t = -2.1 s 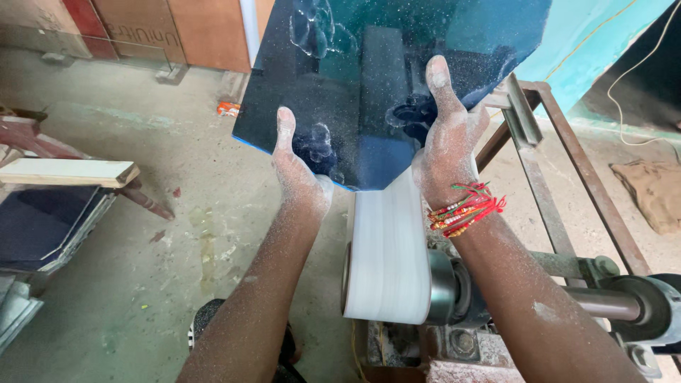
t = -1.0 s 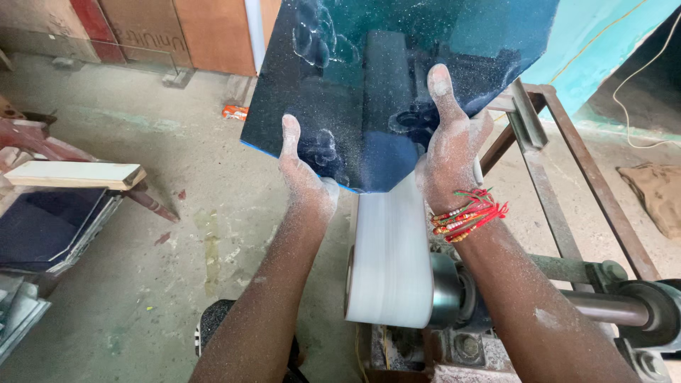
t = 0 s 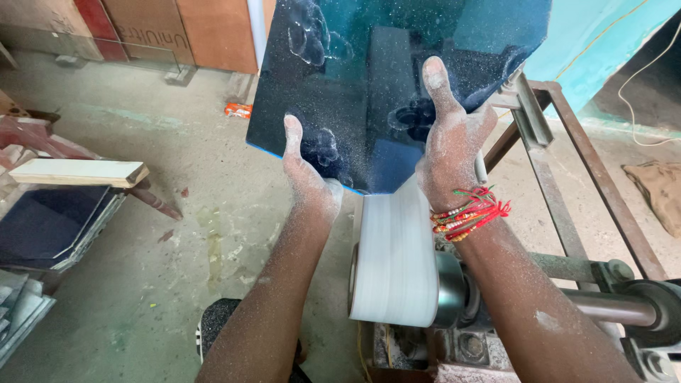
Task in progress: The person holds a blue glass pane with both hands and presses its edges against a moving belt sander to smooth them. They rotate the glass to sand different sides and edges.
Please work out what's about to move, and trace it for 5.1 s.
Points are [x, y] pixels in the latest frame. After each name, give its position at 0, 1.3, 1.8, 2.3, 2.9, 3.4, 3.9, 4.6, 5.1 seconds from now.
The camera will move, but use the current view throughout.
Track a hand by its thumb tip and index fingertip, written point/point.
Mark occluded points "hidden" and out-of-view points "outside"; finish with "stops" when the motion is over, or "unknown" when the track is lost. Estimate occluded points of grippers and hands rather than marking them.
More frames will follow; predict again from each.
blue glass pane: [387, 66] [383, 69] [380, 68] [392, 67] [397, 69] [404, 67] [397, 68] [382, 69] [359, 68]
left hand: [288, 119]/[311, 111] [282, 125]/[305, 110] [279, 129]/[302, 112] [286, 120]/[307, 105] [293, 114]/[314, 106] [298, 109]/[320, 102] [293, 108]/[315, 102] [282, 122]/[306, 106] [273, 134]/[294, 121]
right hand: [431, 72]/[444, 65] [426, 75]/[443, 66] [421, 80]/[437, 64] [436, 79]/[444, 66] [442, 74]/[451, 64] [447, 70]/[456, 58] [448, 67]/[454, 58] [426, 71]/[444, 57] [396, 69]/[421, 53]

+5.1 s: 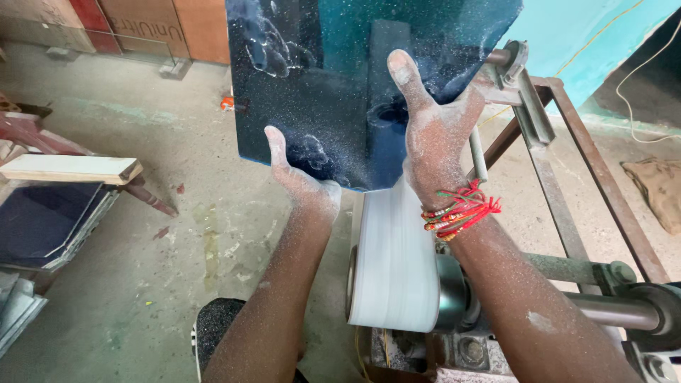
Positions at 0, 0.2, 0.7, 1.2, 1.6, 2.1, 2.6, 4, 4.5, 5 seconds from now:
blue glass pane: [359, 64] [350, 64] [334, 68] [326, 69] [323, 71] [309, 74] [311, 74] [329, 69] [363, 64] [437, 64]
left hand: [270, 131]/[292, 118] [265, 134]/[288, 119] [262, 139]/[284, 121] [259, 144]/[282, 125] [256, 147]/[279, 127] [252, 155]/[276, 132] [256, 154]/[278, 134] [261, 148]/[284, 131] [268, 136]/[294, 116] [312, 106]/[325, 100]
right hand: [397, 65]/[422, 49] [388, 66]/[413, 48] [374, 71]/[401, 60] [365, 77]/[388, 56] [361, 79]/[382, 60] [345, 82]/[384, 43] [344, 81]/[380, 43] [367, 78]/[383, 62] [399, 75]/[426, 49] [478, 78]/[494, 59]

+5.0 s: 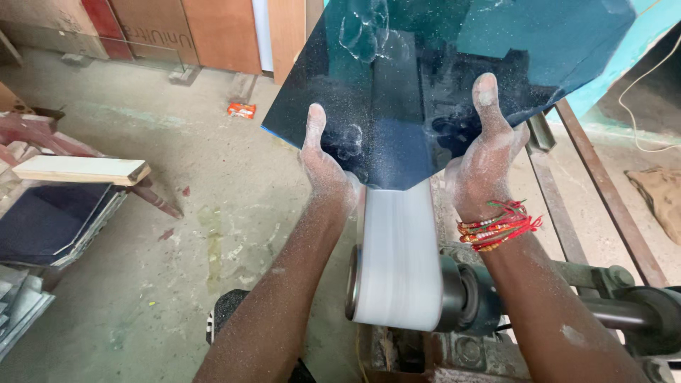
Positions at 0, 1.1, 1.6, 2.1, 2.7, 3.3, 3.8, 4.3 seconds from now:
blue glass pane: [438, 66] [458, 65] [457, 67] [459, 69] [463, 68] [469, 68] stops
left hand: [315, 107]/[327, 101] [343, 93]/[325, 103] [338, 97]/[323, 109] [340, 100]/[325, 114] [339, 98]/[335, 97] [350, 94]/[331, 96] stops
right hand: [479, 80]/[495, 61] [519, 87]/[497, 69] [515, 90]/[493, 73] [519, 91]/[494, 75] [522, 88]/[497, 71] [528, 96]/[510, 80] [525, 96]/[511, 76] [520, 97]/[497, 74]

